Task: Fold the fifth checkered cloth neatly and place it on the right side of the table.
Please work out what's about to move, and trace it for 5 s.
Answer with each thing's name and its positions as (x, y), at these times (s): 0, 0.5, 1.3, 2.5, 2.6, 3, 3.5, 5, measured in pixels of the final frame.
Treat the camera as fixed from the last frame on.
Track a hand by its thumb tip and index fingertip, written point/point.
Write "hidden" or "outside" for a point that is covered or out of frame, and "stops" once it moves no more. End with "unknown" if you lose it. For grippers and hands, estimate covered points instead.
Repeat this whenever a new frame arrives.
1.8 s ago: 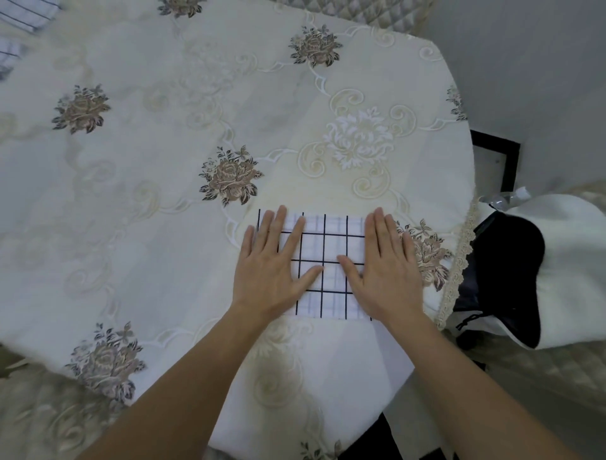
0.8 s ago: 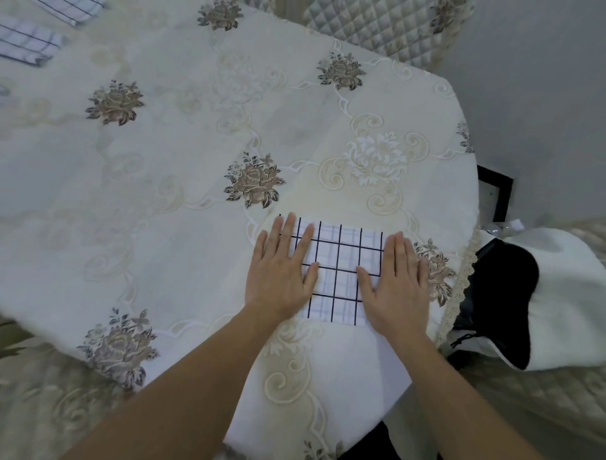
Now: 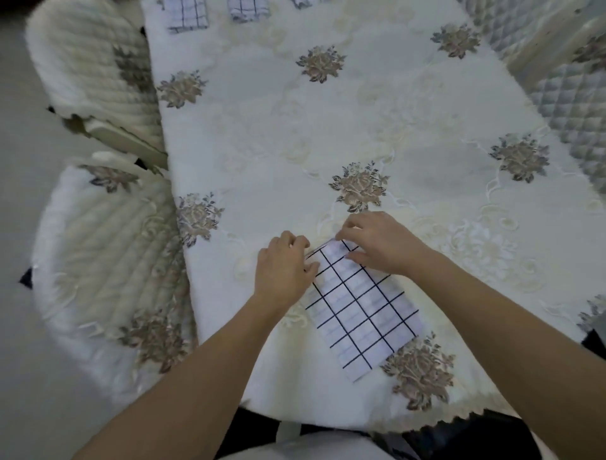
white checkered cloth: (358, 305) (357, 307) (323, 262) (324, 263) (326, 263) (328, 268) (334, 279) (327, 284)
left hand: (314, 261)/(303, 246) (317, 264)/(307, 248) (292, 217)/(285, 217) (331, 201)/(327, 202) (332, 202)/(328, 204) (345, 207)/(341, 207) (348, 261)/(347, 260) (324, 314)/(322, 280)
right hand: (352, 259)/(344, 240) (331, 262)/(325, 243) (335, 217)/(323, 189) (369, 268)/(362, 255) (368, 267)/(363, 254) (369, 269)/(361, 257) (393, 273)/(393, 251) (369, 300)/(358, 287)

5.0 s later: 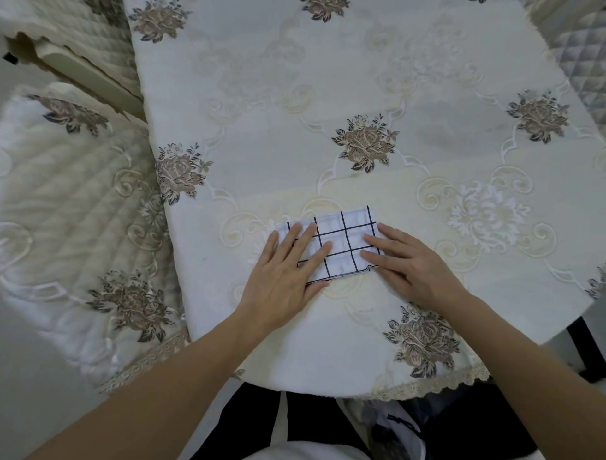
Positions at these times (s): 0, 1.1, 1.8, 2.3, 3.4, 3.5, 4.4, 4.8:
white checkered cloth: (329, 247) (333, 238) (337, 246) (329, 247) (340, 254) (341, 258) (317, 265) (321, 253)
left hand: (325, 279)/(324, 243) (335, 254)/(327, 211) (337, 244)/(327, 209) (308, 260)/(290, 223) (332, 218)/(323, 214) (330, 221)/(322, 220) (300, 252)/(321, 249) (299, 239)/(318, 238)
right hand: (374, 264)/(363, 251) (316, 240)/(330, 203) (344, 242)/(365, 204) (345, 239)/(374, 203) (391, 275)/(398, 270) (388, 275)/(392, 277) (339, 254)/(347, 262) (342, 238)/(333, 244)

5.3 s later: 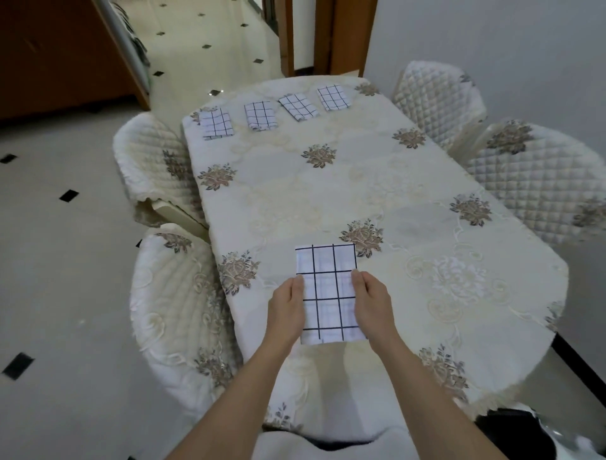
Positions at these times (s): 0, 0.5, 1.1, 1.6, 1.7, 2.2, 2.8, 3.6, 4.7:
white checkered cloth: (329, 293) (298, 321) (207, 426) outside outside outside outside outside (69, 61)
left hand: (298, 276)/(308, 296) (266, 305)/(269, 332) (150, 439)/(167, 450) outside outside outside outside outside (59, 49)/(58, 56)
right hand: (355, 269)/(353, 295) (327, 297)/(332, 324) (229, 375)/(241, 405) outside (46, 455)/outside outside outside outside (87, 59)/(82, 68)

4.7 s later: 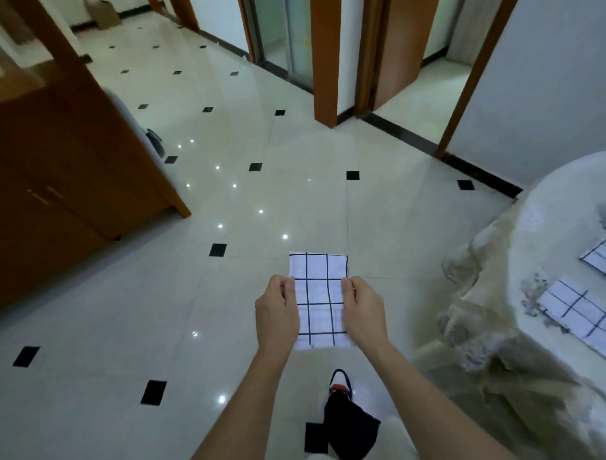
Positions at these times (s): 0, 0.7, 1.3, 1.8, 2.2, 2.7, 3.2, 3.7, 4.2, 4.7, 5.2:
white checkered cloth: (319, 300) (365, 175) (431, 143) (499, 134) (547, 103) (591, 93) outside outside outside outside outside
left hand: (289, 280)/(293, 296) (349, 156)/(349, 166) (428, 119)/(422, 128) (501, 109)/(493, 117) (546, 79)/(539, 88) (595, 70)/(583, 78) outside outside outside outside outside
right hand: (348, 280)/(350, 304) (391, 170)/(387, 182) (459, 142)/(445, 148) (529, 136)/(514, 138) (578, 101)/(565, 106) outside/(605, 92) outside outside outside outside outside

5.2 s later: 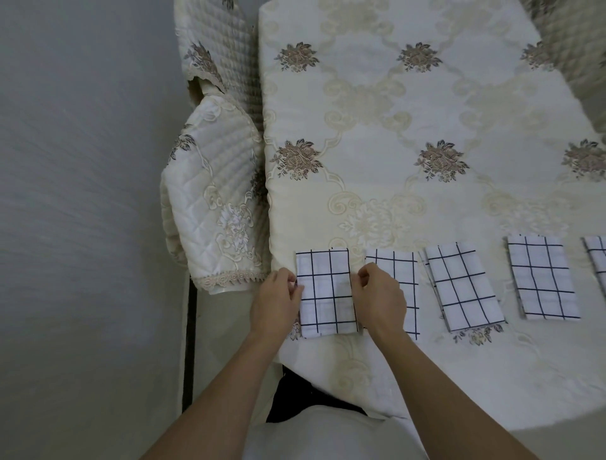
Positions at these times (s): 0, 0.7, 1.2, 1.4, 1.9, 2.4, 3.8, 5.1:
left hand: (300, 286)/(293, 284) (316, 338)/(313, 307) (373, 346)/(376, 314) (377, 335)/(379, 303) (382, 348)/(381, 318) (390, 338)/(383, 310) (442, 332)/(449, 302) (532, 331)/(534, 305)
right hand: (359, 275)/(361, 280) (340, 334)/(340, 309) (413, 342)/(406, 313) (414, 341)/(405, 312) (429, 337)/(411, 311) (434, 333)/(416, 309) (509, 341)/(491, 308) (576, 326)/(567, 302)

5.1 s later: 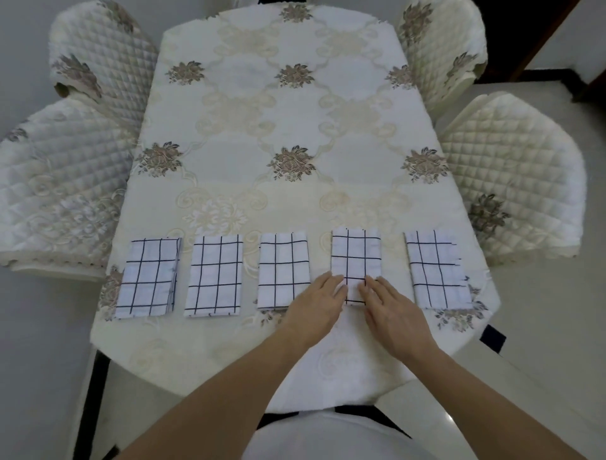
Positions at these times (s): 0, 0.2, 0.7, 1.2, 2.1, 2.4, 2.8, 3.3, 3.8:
white checkered cloth: (438, 269) (438, 269) (438, 269) (438, 269) (436, 268) (432, 265) (422, 261) (423, 260) (432, 259)
left hand: (334, 317)/(337, 292) (342, 320)/(344, 294) (344, 312)/(351, 294) (342, 310)/(348, 298) (428, 317)/(431, 288) (427, 308)/(427, 284) (416, 306)/(416, 280) (412, 306)/(416, 279) (430, 296)/(425, 273)
right hand: (374, 312)/(368, 289) (381, 311)/(371, 292) (395, 312)/(377, 291) (393, 312)/(374, 290) (467, 309)/(454, 282) (468, 300)/(451, 282) (460, 303)/(444, 276) (461, 303)/(445, 275) (466, 282)/(453, 262)

